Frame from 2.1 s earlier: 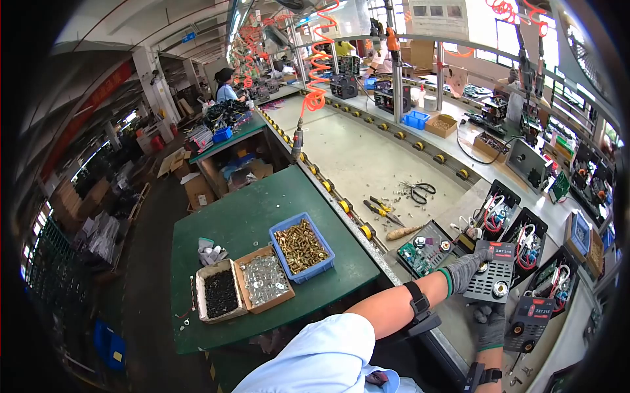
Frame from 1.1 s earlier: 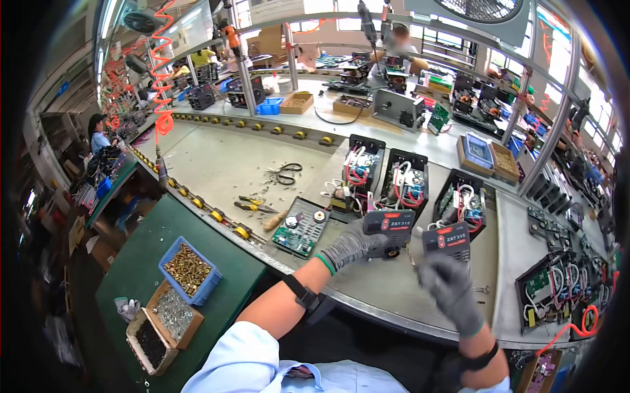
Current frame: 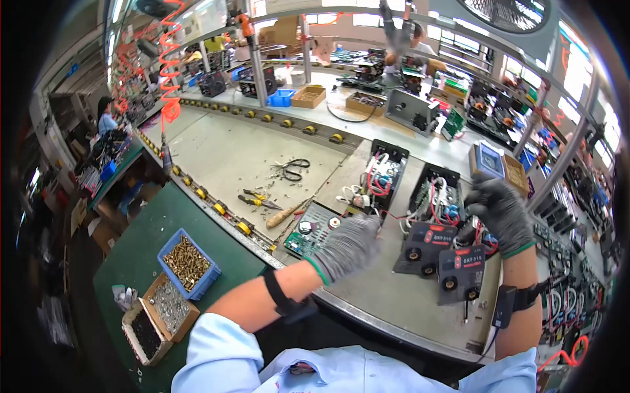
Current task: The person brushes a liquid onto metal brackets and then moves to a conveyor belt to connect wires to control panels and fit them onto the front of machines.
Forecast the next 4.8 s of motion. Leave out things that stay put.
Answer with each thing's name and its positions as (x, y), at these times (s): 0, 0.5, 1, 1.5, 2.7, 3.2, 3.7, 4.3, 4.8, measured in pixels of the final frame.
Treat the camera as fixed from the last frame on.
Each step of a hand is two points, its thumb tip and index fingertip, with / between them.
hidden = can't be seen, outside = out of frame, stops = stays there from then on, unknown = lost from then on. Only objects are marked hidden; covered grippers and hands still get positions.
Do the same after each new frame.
gray ZX7-315 control panel: (313, 229) (313, 229) (313, 229) (318, 230) (329, 205) (336, 206) (333, 206) (322, 204) (321, 234)
left hand: (381, 245)/(381, 227) (334, 248)/(340, 240) (339, 257)/(335, 255) (341, 252)/(344, 244) (323, 210)/(329, 197) (331, 200)/(336, 195) (328, 199)/(332, 195) (315, 191)/(321, 194) (309, 216)/(322, 217)
right hand: (484, 192)/(477, 186) (370, 269)/(371, 268) (360, 248)/(359, 249) (357, 257)/(360, 255) (372, 226)/(379, 219) (360, 225)/(358, 221) (362, 226)/(354, 225) (355, 215)/(351, 222) (341, 249)/(338, 252)

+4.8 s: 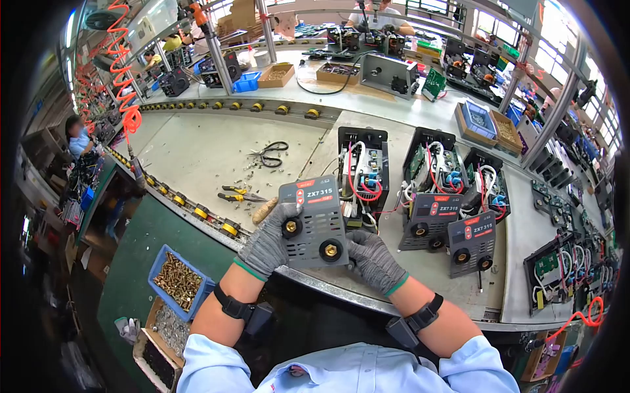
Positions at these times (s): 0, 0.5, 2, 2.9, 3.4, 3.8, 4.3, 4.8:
gray ZX7-315 control panel: (313, 222) (314, 223) (315, 221) (328, 221) (328, 222) (326, 223) (322, 225) (329, 226)
left hand: (297, 208)/(312, 206) (300, 209)/(310, 205) (294, 204)/(310, 209) (317, 203)/(328, 210) (313, 201)/(328, 208) (309, 206)/(325, 210) (305, 213)/(320, 211) (315, 216)/(328, 212)
right hand: (340, 240)/(337, 242) (345, 235)/(336, 243) (352, 230)/(340, 229) (359, 236)/(346, 239) (356, 237)/(348, 242) (362, 244)/(358, 247) (351, 245)/(346, 245) (364, 240)/(356, 243)

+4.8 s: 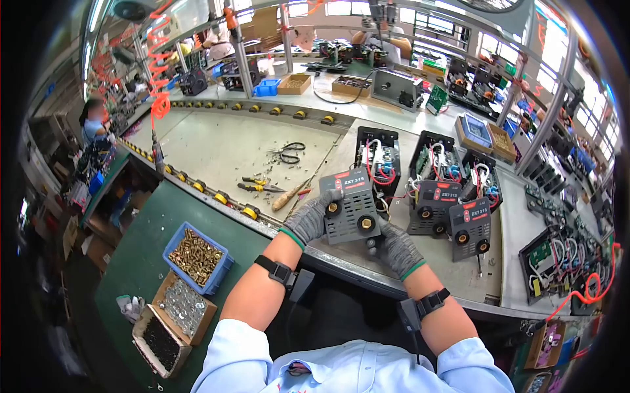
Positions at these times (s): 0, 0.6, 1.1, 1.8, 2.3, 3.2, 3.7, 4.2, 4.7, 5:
gray ZX7-315 control panel: (348, 205) (358, 203) (356, 190) (341, 185) (345, 182) (357, 153) (361, 156) (339, 169) (339, 190) (333, 202)
open black machine with wiring: (378, 164) (378, 164) (378, 164) (358, 153) stops
left hand: (339, 193)/(348, 194) (357, 216)/(364, 202) (333, 168)/(336, 208) (331, 167)/(330, 191) (331, 165)/(333, 186) (381, 138)/(376, 142) (369, 140)/(367, 146) (334, 144)/(315, 161) (331, 178)/(328, 193) (328, 197)/(319, 195)
right hand: (379, 217)/(371, 221) (409, 256)/(405, 245) (406, 147)/(408, 136) (378, 153)/(386, 156) (377, 189)/(381, 190) (380, 172)/(372, 164) (370, 160)/(371, 154) (362, 150)/(361, 147) (347, 147)/(343, 146) (332, 181)/(332, 180)

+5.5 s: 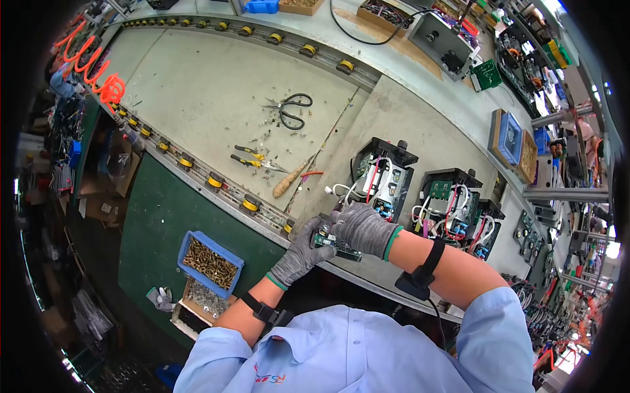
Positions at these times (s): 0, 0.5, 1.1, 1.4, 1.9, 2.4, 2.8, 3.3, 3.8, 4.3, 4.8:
left hand: (332, 253)/(324, 221) (333, 253)/(323, 220) (334, 248)/(327, 220) (334, 243)/(322, 217) (333, 238)/(325, 217) (331, 238)/(323, 215) (331, 238)/(324, 213) (333, 238)/(325, 216) (333, 236)/(325, 213) (334, 238)/(321, 214) (339, 236)/(322, 214)
right hand: (342, 232)/(342, 224) (339, 235)/(339, 228) (341, 236)/(338, 231) (354, 236)/(347, 231) (363, 241)/(362, 242) (378, 240)/(368, 241) (364, 233)/(363, 241) (361, 234)/(362, 242) (361, 235)/(362, 239) (363, 239)/(362, 243) (366, 238)/(366, 242)

